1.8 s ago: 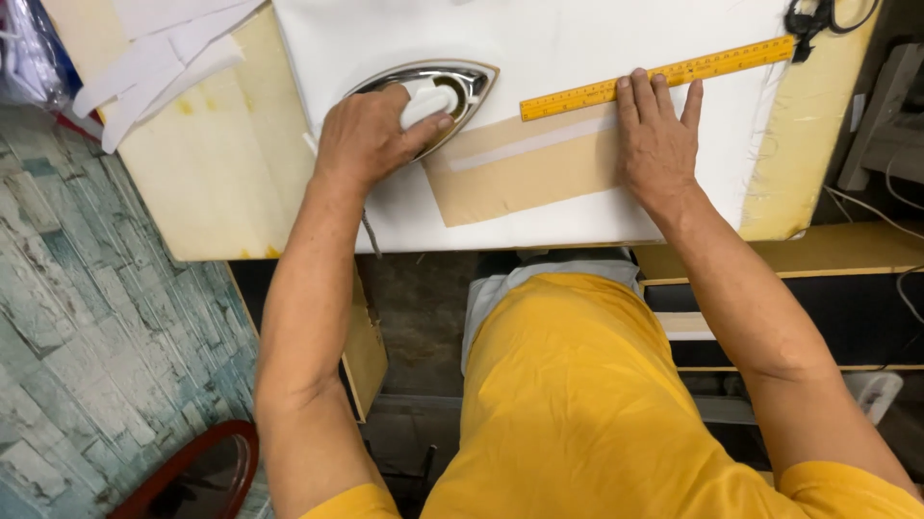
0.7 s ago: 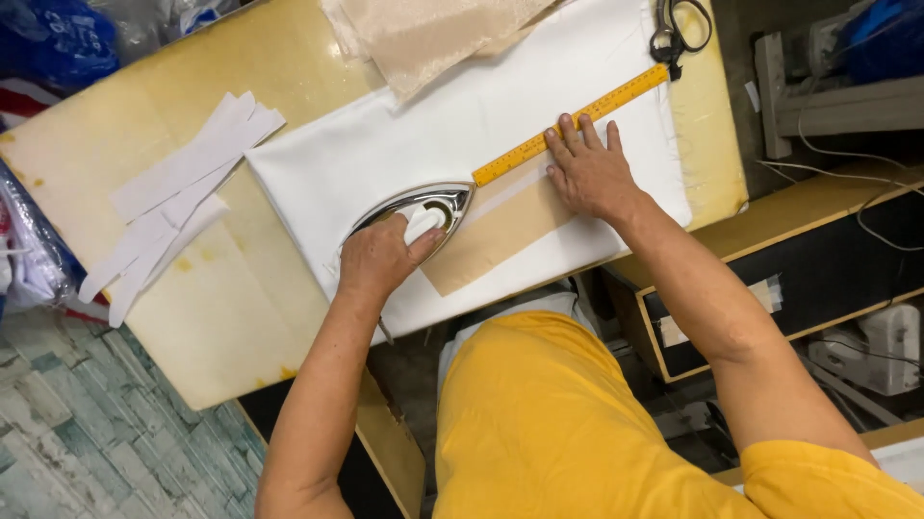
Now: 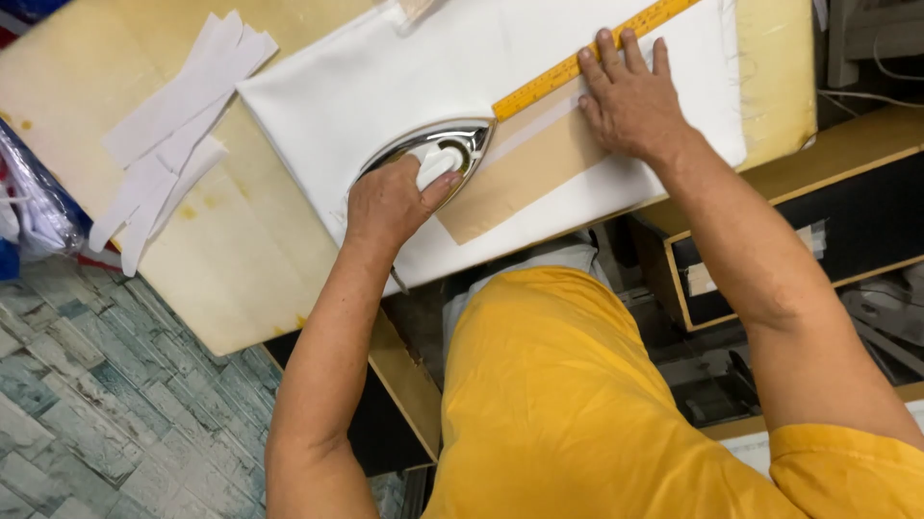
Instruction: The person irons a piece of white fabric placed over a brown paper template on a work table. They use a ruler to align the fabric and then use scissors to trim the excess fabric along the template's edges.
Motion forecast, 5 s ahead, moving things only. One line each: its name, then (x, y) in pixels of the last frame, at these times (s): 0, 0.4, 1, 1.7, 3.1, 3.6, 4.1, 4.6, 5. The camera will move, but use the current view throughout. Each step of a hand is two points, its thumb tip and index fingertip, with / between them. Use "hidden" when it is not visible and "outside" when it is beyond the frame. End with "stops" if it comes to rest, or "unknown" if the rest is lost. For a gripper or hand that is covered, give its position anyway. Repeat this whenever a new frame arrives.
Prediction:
chrome clothes iron with white handle: (430, 159) (417, 168) (401, 189) (388, 206) (282, 291) (193, 274) (202, 279) (212, 286) (212, 284)
yellow ruler: (596, 53) (582, 58) (588, 57) (535, 83) (469, 135) (468, 145) (465, 147) (481, 138) (480, 135)
left hand: (454, 176)/(409, 188) (451, 181)/(408, 193) (440, 201)/(400, 210) (431, 219)/(390, 229) (303, 316)/(282, 315) (190, 312)/(173, 312) (226, 308)/(233, 304) (234, 310)/(255, 306) (357, 312)/(357, 305)
right hand: (578, 93)/(581, 44) (579, 95)/(581, 46) (574, 96)/(578, 48) (524, 127)/(528, 77) (466, 181)/(466, 137) stops

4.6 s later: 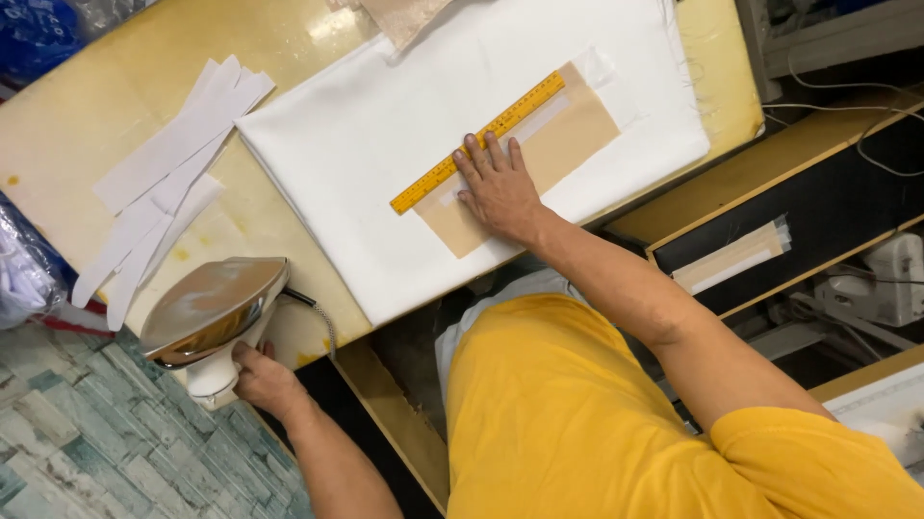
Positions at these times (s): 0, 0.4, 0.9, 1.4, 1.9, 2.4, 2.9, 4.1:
yellow ruler: (478, 143) (477, 140) (476, 149) (485, 137) (483, 145) (493, 155) (546, 191) (762, 45)
left hand: (238, 347)/(258, 345) (364, 339)/(363, 332) (442, 285)/(438, 270) (467, 258)/(456, 233) (466, 259)/(457, 234) (429, 222)/(423, 209) (443, 191)/(427, 170) (441, 179)/(448, 192)
right hand: (459, 193)/(455, 154) (457, 196)/(454, 156) (458, 194)/(453, 156) (463, 191)/(453, 153) (459, 203)/(450, 166) (467, 217)/(452, 185) (499, 222)/(495, 210) (549, 148)/(533, 98)

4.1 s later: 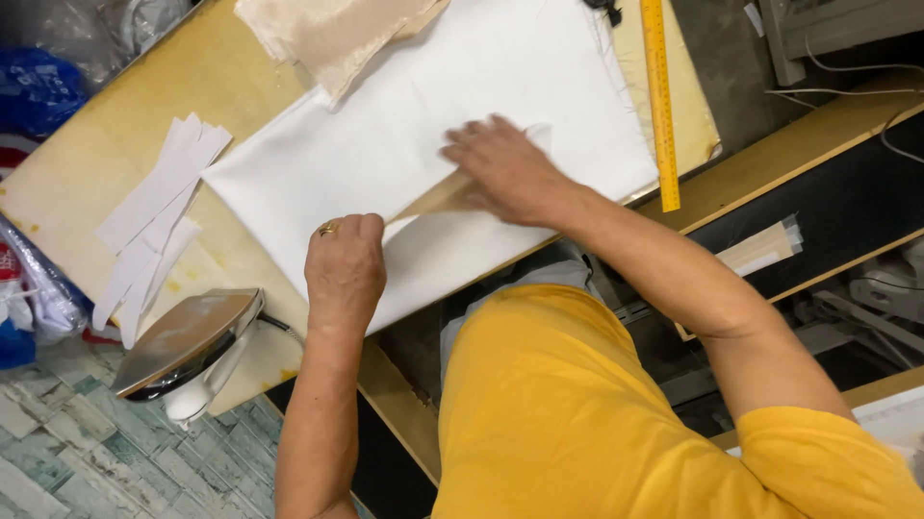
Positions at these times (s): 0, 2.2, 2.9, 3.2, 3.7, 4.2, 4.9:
tan fabric piece with white strip: (445, 193) (455, 151) (445, 187) (436, 197) stops
black-handled tailor's scissors: hidden hidden (401, 309) (370, 333) (367, 329) (380, 327) (378, 316)
left hand: (362, 231)/(369, 242) (495, 265)/(496, 238) (415, 357)/(410, 355) (364, 386)/(355, 385) (355, 381)/(341, 379) (366, 378)/(352, 374) (362, 365)/(348, 355)

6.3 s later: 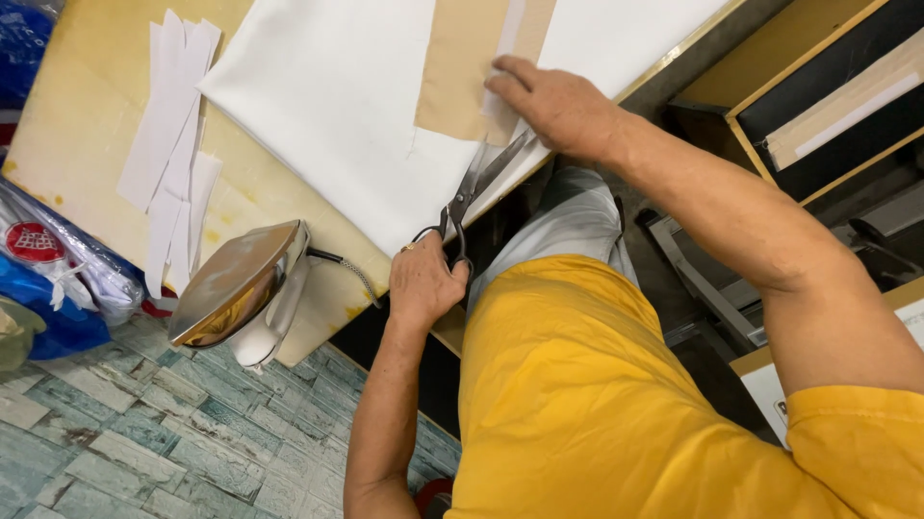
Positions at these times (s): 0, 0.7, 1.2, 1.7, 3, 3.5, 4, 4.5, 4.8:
tan fabric piece with white strip: (479, 58) (486, 29) stops
black-handled tailor's scissors: (461, 206) (478, 207) (482, 203) (487, 193) (511, 121) (521, 90) (524, 76) (532, 50) (535, 44)
left hand: (457, 260)/(438, 260) (469, 270)/(461, 277) (476, 266)/(480, 268) (487, 255)/(489, 249) (507, 195)/(499, 202) (517, 167)/(513, 176) (520, 151)/(528, 154) (530, 127)/(533, 135) (542, 120)/(531, 128)
right hand: (536, 112)/(493, 76) (540, 103)/(534, 61) (539, 101)/(536, 59) (546, 75)/(543, 33) outside outside outside outside outside

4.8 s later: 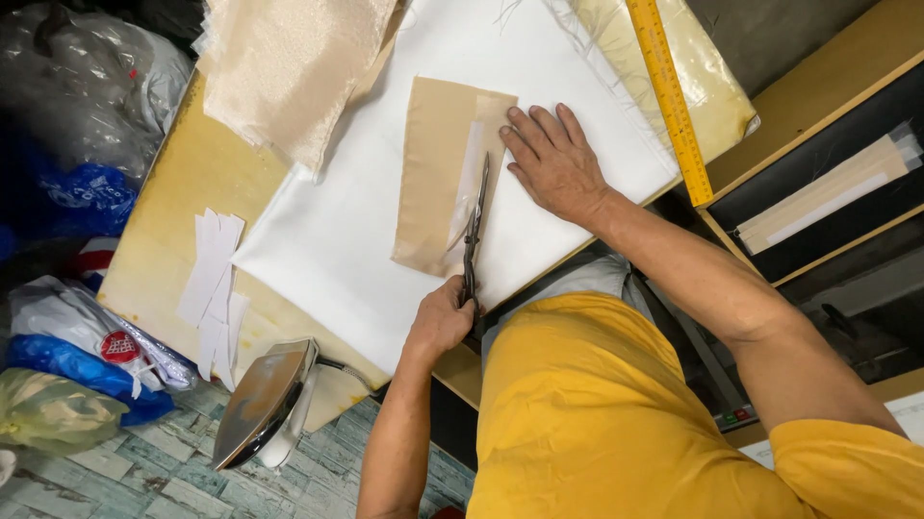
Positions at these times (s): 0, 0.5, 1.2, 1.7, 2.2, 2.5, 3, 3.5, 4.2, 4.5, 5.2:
black-handled tailor's scissors: (472, 238) (473, 233) (478, 224) (456, 299) (403, 403) (462, 313) (464, 253) (475, 223) (483, 207) (482, 196) (452, 183)
left hand: (474, 304)/(472, 299) (479, 295)/(476, 294) (479, 289)/(476, 284) (459, 359)/(459, 353) (421, 452)/(413, 459) (461, 373)/(455, 378) (469, 319)/(457, 325) (480, 291)/(469, 296) (482, 276)/(484, 277) (485, 263)/(480, 264) (483, 245)/(484, 236)

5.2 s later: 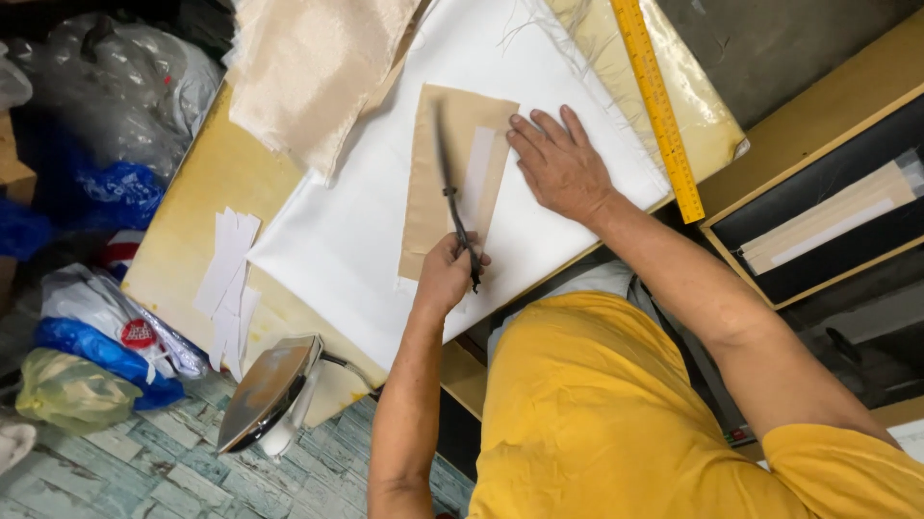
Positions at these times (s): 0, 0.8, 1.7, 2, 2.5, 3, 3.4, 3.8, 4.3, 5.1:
tan fabric piece with white strip: (458, 183) (464, 195) (487, 238) (480, 260) (414, 219) (439, 243) (443, 255) (446, 248) (445, 254) (441, 246)
black-handled tailor's scissors: (450, 192) (387, 384) (440, 309) (443, 263) (425, 263) (460, 342) (492, 345) (508, 338) (510, 335) (592, 199)
left hand: (477, 252)/(479, 243) (415, 429)/(416, 407) (435, 354)/(427, 355) (441, 317)/(436, 310) (419, 318)/(414, 318) (444, 394)/(436, 380) (471, 392)/(464, 387) (486, 382)/(478, 381) (486, 375)/(483, 380) (490, 298)/(500, 270)
right hand: (518, 161)/(507, 133) (423, 275)/(414, 270) (568, 328)/(584, 323) (540, 331)/(564, 323) (482, 277)/(497, 265) (559, 316)/(564, 314) (563, 318)/(568, 320) (570, 316)/(570, 317) (577, 317)/(570, 310) (577, 218)/(594, 193)

